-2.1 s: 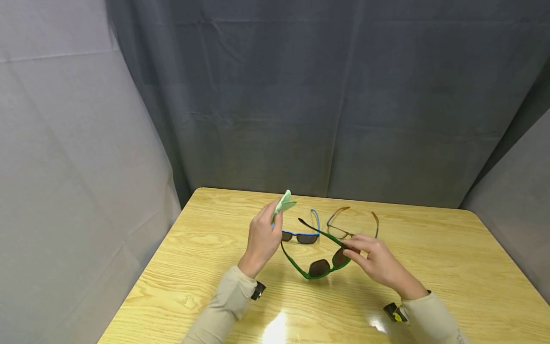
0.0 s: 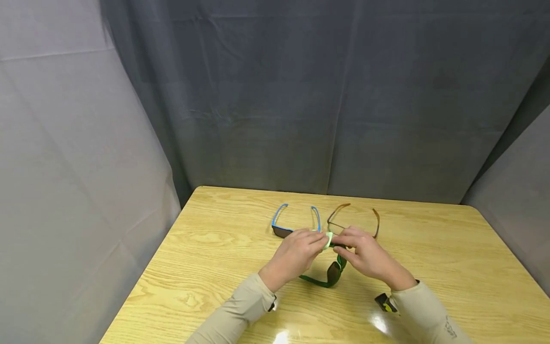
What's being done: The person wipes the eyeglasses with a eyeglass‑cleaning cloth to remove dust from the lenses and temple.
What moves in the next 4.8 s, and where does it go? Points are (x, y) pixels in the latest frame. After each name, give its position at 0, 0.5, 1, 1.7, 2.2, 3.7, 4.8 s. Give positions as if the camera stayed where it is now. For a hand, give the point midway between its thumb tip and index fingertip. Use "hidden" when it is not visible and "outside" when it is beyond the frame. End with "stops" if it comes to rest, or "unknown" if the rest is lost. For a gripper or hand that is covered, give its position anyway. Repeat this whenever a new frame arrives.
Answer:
green-framed sunglasses: (338, 266) (337, 273) (337, 272) (338, 269) (339, 270) (348, 269) (408, 255)
light green cleaning cloth: (328, 240) (327, 242) (321, 240) (316, 237) (314, 235) (299, 231) (277, 226)
left hand: (332, 242) (330, 241) (324, 239) (319, 235) (317, 233) (303, 229) (285, 226)
right hand: (339, 243) (337, 246) (340, 246) (344, 244) (347, 243) (359, 244) (431, 233)

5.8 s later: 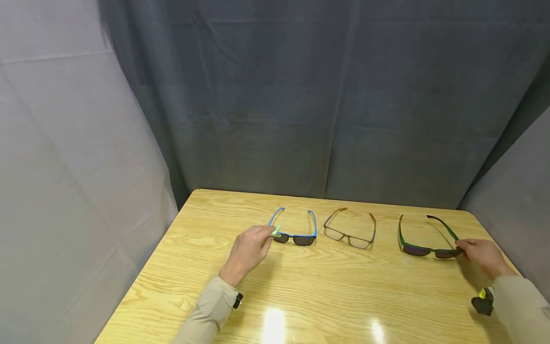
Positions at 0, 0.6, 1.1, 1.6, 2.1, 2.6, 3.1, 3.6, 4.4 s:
light green cleaning cloth: hidden (279, 233) (281, 231) (284, 231) (287, 232) (290, 232) (290, 232) (292, 233) (296, 229)

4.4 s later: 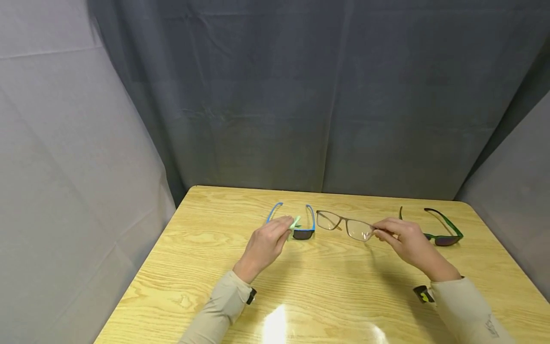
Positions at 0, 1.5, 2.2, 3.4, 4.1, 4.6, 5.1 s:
light green cleaning cloth: (294, 226) (306, 223) (307, 226) (313, 229) (318, 229) (322, 230) (324, 231)
clear eyeglasses with brown temples: (344, 224) (330, 228) (329, 230) (323, 234) (321, 234) stops
left hand: (300, 224) (312, 226) (313, 229) (317, 232) (321, 232) (325, 232) (326, 233)
right hand: (378, 231) (364, 232) (363, 234) (357, 235) (353, 233) (349, 232) (346, 232)

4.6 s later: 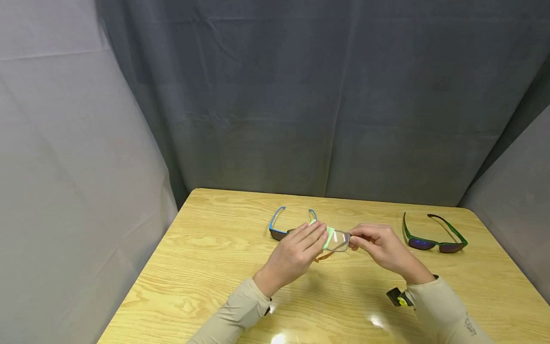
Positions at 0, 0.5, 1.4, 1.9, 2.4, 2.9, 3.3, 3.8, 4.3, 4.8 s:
light green cleaning cloth: (327, 235) (329, 236) (335, 240) (337, 242) (336, 242) (335, 242) (333, 244) (323, 244) (299, 237) (293, 232)
clear eyeglasses with brown temples: (326, 240) (325, 240) (322, 240) (320, 240) (317, 241) (315, 240) (316, 237) (324, 225) (330, 226) (328, 229)
left hand: (330, 237) (332, 238) (339, 243) (342, 245) (343, 247) (341, 246) (341, 248) (332, 249) (309, 224) (300, 218)
right hand: (354, 238) (352, 237) (351, 239) (350, 240) (349, 239) (347, 238) (350, 236) (360, 228) (365, 229) (366, 230)

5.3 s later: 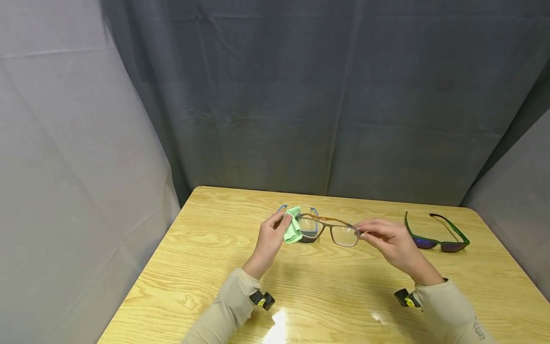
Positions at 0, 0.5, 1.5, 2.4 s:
light green cleaning cloth: (293, 226) (294, 228) (297, 237) (299, 238)
clear eyeglasses with brown temples: (327, 229) (326, 234) (326, 241) (329, 242)
left hand: (300, 213) (301, 216) (306, 229) (307, 231)

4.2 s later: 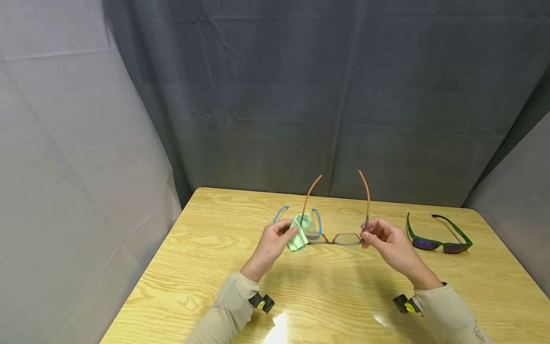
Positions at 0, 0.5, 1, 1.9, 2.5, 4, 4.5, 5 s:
light green cleaning cloth: (299, 232) (295, 224) (312, 227) (313, 229) (315, 229) (315, 228) (320, 232) (323, 236)
left hand: (306, 224) (302, 216) (316, 227) (319, 235) (322, 234) (324, 232) (326, 235) (328, 240)

